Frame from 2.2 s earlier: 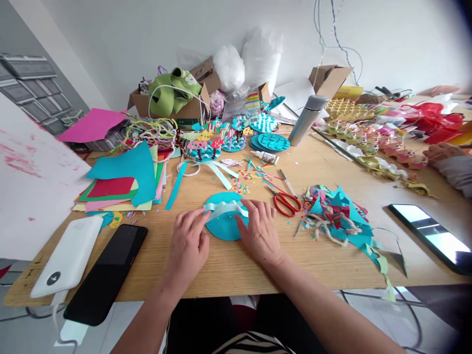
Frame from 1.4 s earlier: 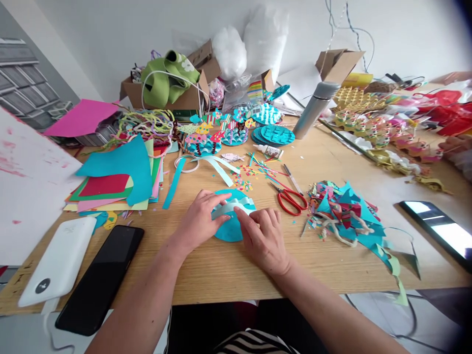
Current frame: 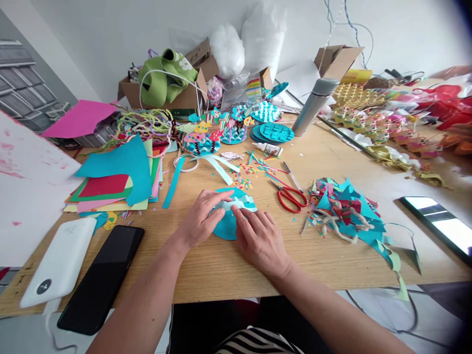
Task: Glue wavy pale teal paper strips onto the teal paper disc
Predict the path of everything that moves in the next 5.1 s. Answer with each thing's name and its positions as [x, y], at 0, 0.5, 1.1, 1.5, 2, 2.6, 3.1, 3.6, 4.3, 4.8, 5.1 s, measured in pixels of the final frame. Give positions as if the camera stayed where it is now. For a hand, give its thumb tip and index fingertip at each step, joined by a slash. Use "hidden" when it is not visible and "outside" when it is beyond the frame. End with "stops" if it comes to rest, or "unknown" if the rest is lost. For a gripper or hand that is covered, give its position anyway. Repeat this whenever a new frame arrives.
left hand: [224, 208]/[236, 194] [223, 209]/[236, 195] [218, 207]/[231, 195] [223, 212]/[235, 201] [223, 212]/[232, 204] [220, 211]/[229, 203] [219, 210]/[229, 205] [218, 213]/[230, 206] [227, 217]/[235, 203] [222, 210]/[231, 208] [217, 211]/[229, 208]
right hand: [240, 225]/[231, 207] [240, 224]/[232, 208] [227, 232]/[229, 213] [228, 231]/[229, 211] [238, 230]/[237, 208] [233, 229]/[234, 208] [231, 230]/[234, 208] [227, 231]/[231, 213] [232, 231]/[232, 209] [235, 226]/[238, 200] [232, 230]/[234, 207]

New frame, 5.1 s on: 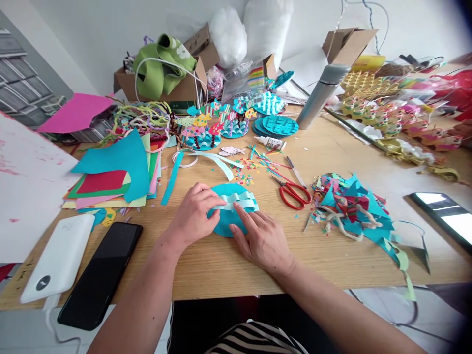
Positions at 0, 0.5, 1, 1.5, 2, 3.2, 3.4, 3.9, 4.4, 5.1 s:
left hand: [216, 208]/[228, 205] [216, 210]/[227, 208] [217, 211]/[227, 209] [219, 212]/[227, 205] [216, 209]/[222, 208] [217, 209]/[222, 210] [218, 203]/[220, 206] [225, 235]/[231, 218] [228, 230]/[229, 211] [231, 232]/[229, 211]
right hand: [232, 227]/[233, 204] [226, 231]/[231, 209] [226, 231]/[230, 211] [226, 230]/[231, 211] [226, 230]/[231, 212] [227, 229]/[231, 214] [227, 229]/[231, 213] [230, 228]/[232, 215] [232, 228]/[232, 213] [264, 208]/[254, 196]

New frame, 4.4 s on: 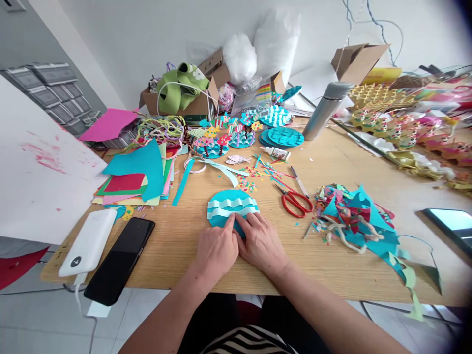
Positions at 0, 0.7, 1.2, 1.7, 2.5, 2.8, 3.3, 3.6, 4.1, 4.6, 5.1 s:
left hand: [230, 231]/[232, 215] [232, 234]/[232, 214] [235, 235]/[232, 214] [234, 235]/[231, 216] [233, 233]/[233, 216] [235, 235]/[234, 217] stops
right hand: [234, 229]/[234, 217] [263, 212]/[254, 201] [252, 222]/[239, 213] [247, 225]/[237, 220] [268, 215]/[253, 204] [268, 216]/[251, 206] [263, 217]/[247, 206] [269, 209]/[263, 196] [260, 210]/[253, 204] [258, 214]/[248, 203] [257, 214]/[249, 203]

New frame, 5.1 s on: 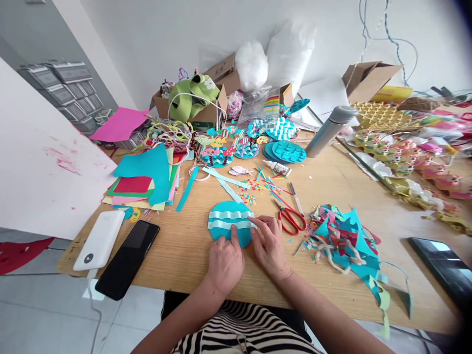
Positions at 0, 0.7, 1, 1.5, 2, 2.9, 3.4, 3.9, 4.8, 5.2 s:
right hand: [254, 230]/[248, 219] [255, 230]/[248, 220] [256, 230]/[249, 222] [256, 229]/[249, 221] [256, 230]/[249, 223] [254, 236]/[244, 223] [252, 236]/[243, 225] stops

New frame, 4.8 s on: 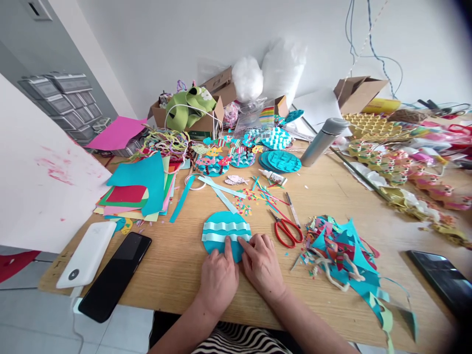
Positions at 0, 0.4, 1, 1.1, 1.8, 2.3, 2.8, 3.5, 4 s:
left hand: [229, 260]/[228, 238] [228, 260]/[228, 237] [231, 259]/[228, 238] [230, 258]/[229, 238] [229, 258]/[227, 238] [224, 264]/[227, 241] [202, 246]/[199, 235] [205, 253]/[213, 238] [205, 253]/[213, 238]
right hand: [245, 249]/[237, 239] [244, 247]/[236, 239] [245, 250]/[237, 237] [244, 251]/[237, 238] [247, 248]/[237, 237] [252, 246]/[250, 228] [234, 261]/[237, 259] [213, 256]/[217, 236] [213, 254]/[217, 234]

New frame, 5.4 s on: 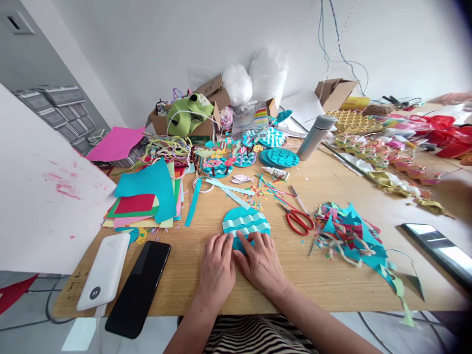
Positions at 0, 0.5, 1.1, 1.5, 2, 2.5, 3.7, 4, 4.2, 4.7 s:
right hand: [236, 251]/[237, 233] [235, 250]/[237, 233] [235, 251]/[237, 234] [235, 250]/[236, 234] [235, 248]/[236, 234] [235, 252]/[238, 231] [277, 236]/[277, 219] [278, 245]/[278, 226] [276, 246]/[274, 228] [305, 212]/[300, 208]

